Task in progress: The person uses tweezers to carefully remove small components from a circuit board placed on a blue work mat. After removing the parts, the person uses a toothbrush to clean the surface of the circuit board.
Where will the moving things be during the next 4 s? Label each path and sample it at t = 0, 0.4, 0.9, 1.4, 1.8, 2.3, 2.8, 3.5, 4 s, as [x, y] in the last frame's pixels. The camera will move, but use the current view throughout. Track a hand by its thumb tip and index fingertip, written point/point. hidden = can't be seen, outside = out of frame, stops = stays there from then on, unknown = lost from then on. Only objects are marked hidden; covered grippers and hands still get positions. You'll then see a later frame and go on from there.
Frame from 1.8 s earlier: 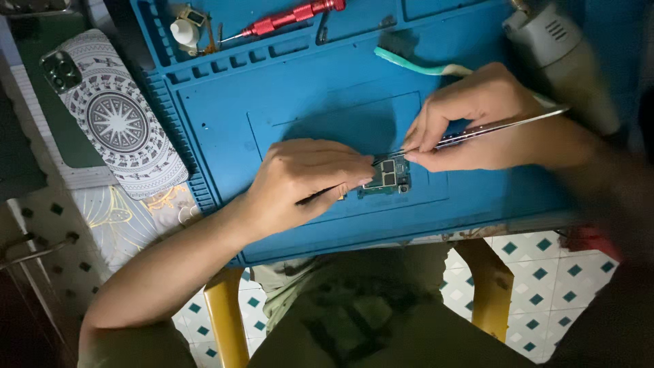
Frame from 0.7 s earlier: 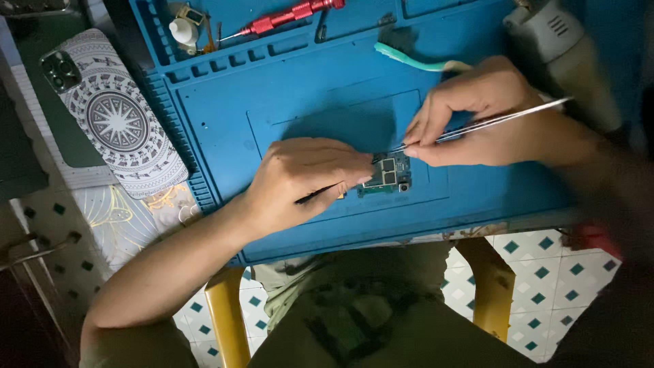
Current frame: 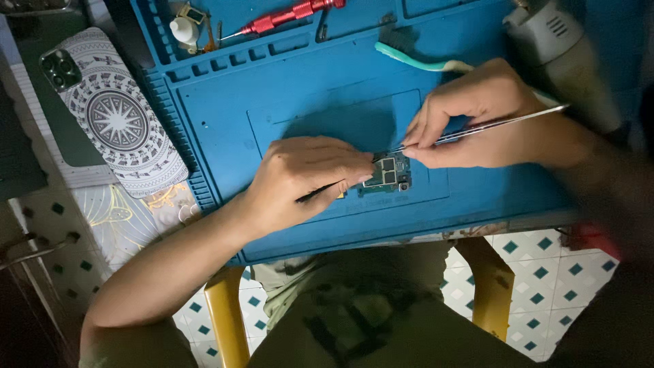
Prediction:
silver tweezers: [475, 130] [475, 127] [475, 133] [480, 124] [487, 106] [487, 95] [492, 63] [460, 47] [486, 128]
black tweezers: [319, 192] [319, 193] [318, 191] [319, 191] [325, 199] [334, 218] [327, 209] [312, 217] [300, 183]
green circuit board: [380, 173] [380, 173] [380, 173] [380, 173] [380, 173] [380, 173] [378, 174] [365, 184] [357, 155]
left hand: [356, 177]/[372, 173] [357, 179]/[371, 175] [360, 178]/[372, 173] [355, 178]/[375, 173] [362, 180]/[381, 176] [379, 204]/[382, 184] [370, 193]/[373, 187] [347, 192]/[355, 191] [338, 166]/[354, 164]
right hand: [410, 162]/[414, 151] [411, 165]/[421, 152] [409, 169]/[416, 154] [418, 162]/[429, 147] [423, 157]/[427, 133] [420, 143]/[429, 119] [417, 89]/[414, 75] [409, 90]/[424, 70] [421, 157]/[440, 157]

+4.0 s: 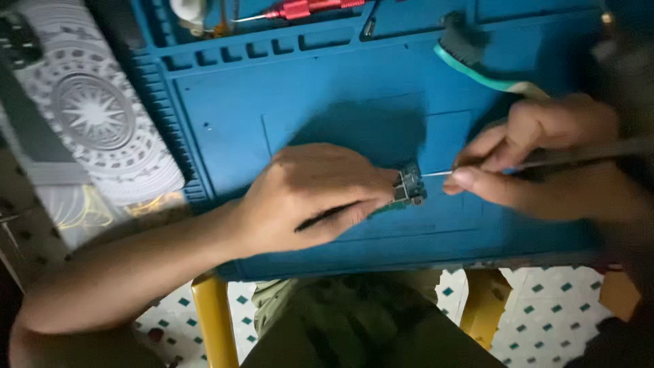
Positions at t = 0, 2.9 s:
silver tweezers: [542, 162] [491, 179]
black tweezers: [329, 215] [294, 229]
green circuit board: [402, 189] [395, 176]
left hand: [378, 200]/[397, 198] [378, 201]/[380, 193]
right hand: [458, 181]/[479, 184] [436, 184]/[459, 181]

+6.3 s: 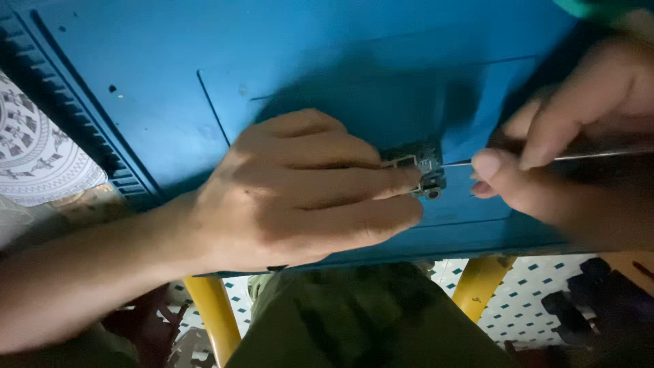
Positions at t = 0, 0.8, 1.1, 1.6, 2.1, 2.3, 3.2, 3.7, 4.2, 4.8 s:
silver tweezers: [567, 157] [575, 159] [570, 164] [571, 167] [574, 170] [570, 169] [583, 162] [566, 167] [601, 126] outside
black tweezers: [277, 268] hidden hidden hidden hidden hidden hidden hidden [306, 237] [340, 244]
green circuit board: [417, 172] [429, 173] [427, 173] [427, 172] [427, 171] [427, 172] [427, 171] [425, 172] [411, 186] [393, 214]
left hand: [399, 223]/[411, 205] [402, 206]/[415, 191] [405, 210]/[413, 191] [404, 210]/[411, 191] [401, 211]/[411, 190] [404, 209]/[412, 192] [402, 208]/[412, 187] [396, 212]/[405, 191] [369, 193]/[419, 195] [401, 237]/[434, 265]
right hand: [549, 174]/[513, 162] [560, 180]/[537, 169] [478, 172]/[529, 166] [497, 176]/[540, 168] [528, 182]/[498, 181] [497, 177]/[526, 181] [542, 174]/[475, 174] [471, 167]/[532, 174] [466, 140]/[504, 155] [505, 106]/[524, 64]

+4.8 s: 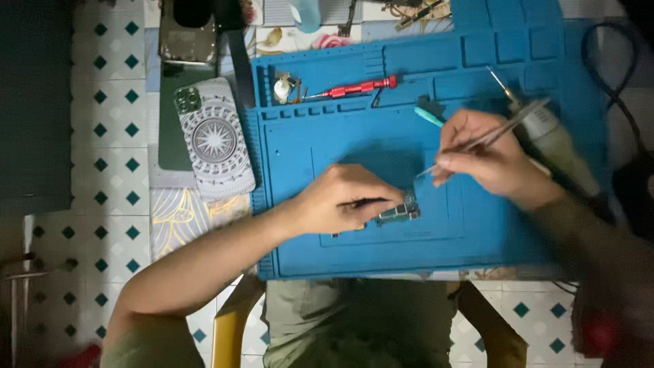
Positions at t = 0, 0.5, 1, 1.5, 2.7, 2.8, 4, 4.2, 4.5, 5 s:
silver tweezers: [483, 138] [477, 119] [471, 129] [465, 127] [472, 134] [471, 136] [496, 113] [494, 114] [492, 116] [486, 122]
black tweezers: [366, 202] [372, 247] [361, 199] [348, 197] [345, 189] stops
green circuit board: [391, 211] [400, 211] [372, 207] stops
left hand: [393, 201]/[407, 206] [404, 240]/[415, 246] [393, 201]/[405, 198] [375, 202]/[381, 197] [376, 189]/[382, 185] stops
right hand: [433, 161]/[438, 149] [424, 134]/[426, 120] [419, 139]/[419, 130] [447, 113]/[414, 111] [471, 108]/[427, 121] [430, 142]/[422, 127] [450, 124]/[444, 117] [445, 125]/[439, 118] [441, 129]/[436, 120] [448, 126]/[428, 126]

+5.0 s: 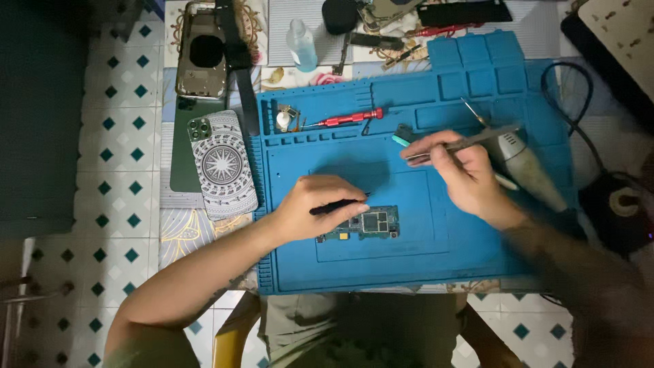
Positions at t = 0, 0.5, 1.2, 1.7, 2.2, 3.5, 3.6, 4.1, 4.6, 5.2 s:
silver tweezers: [463, 143] [442, 153] [457, 173] [461, 196] [426, 227] [418, 241] stops
black tweezers: [339, 203] [345, 199] [342, 189] [331, 206] [340, 218] stops
left hand: [365, 205]/[370, 202] [369, 204]/[369, 196] [362, 199]/[363, 194] [367, 220]/[356, 217] [364, 226]/[361, 225] [352, 218]/[349, 222] stops
right hand: [430, 147]/[414, 148] [413, 167]/[413, 166] [417, 194]/[417, 181] [409, 226]/[419, 210] [395, 242]/[407, 232] [394, 248]/[392, 239] [394, 248]/[393, 239] [390, 244]/[392, 237] stops

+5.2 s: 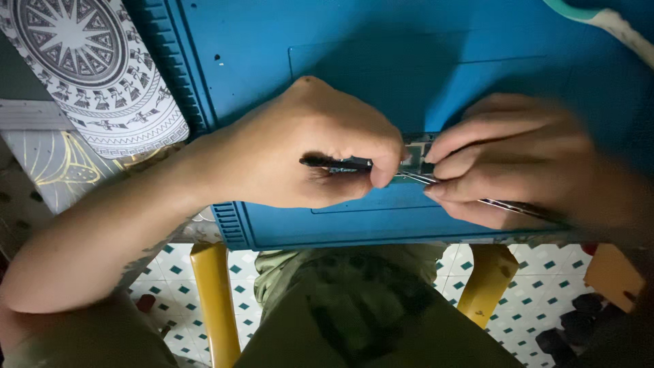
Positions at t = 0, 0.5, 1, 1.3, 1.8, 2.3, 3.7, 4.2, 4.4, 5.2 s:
silver tweezers: [490, 202] [503, 186] [492, 203] [497, 196] [490, 201] [491, 194] [492, 193] [498, 196] [492, 195] [488, 194]
left hand: [373, 159]/[374, 189] [379, 165]/[374, 187] [374, 161]/[377, 188] [376, 163]/[373, 188] [374, 163]/[374, 188] [380, 166]/[377, 187] [380, 165]/[378, 188] [387, 179]/[386, 189] stops
right hand: [435, 203]/[434, 195] [438, 202]/[445, 198] [431, 199]/[434, 196] [441, 202]/[440, 194] [429, 196]/[431, 196] [428, 195]/[441, 193] [426, 195]/[437, 191] [434, 198]/[447, 197] [429, 200]/[452, 201] [433, 191]/[448, 206]

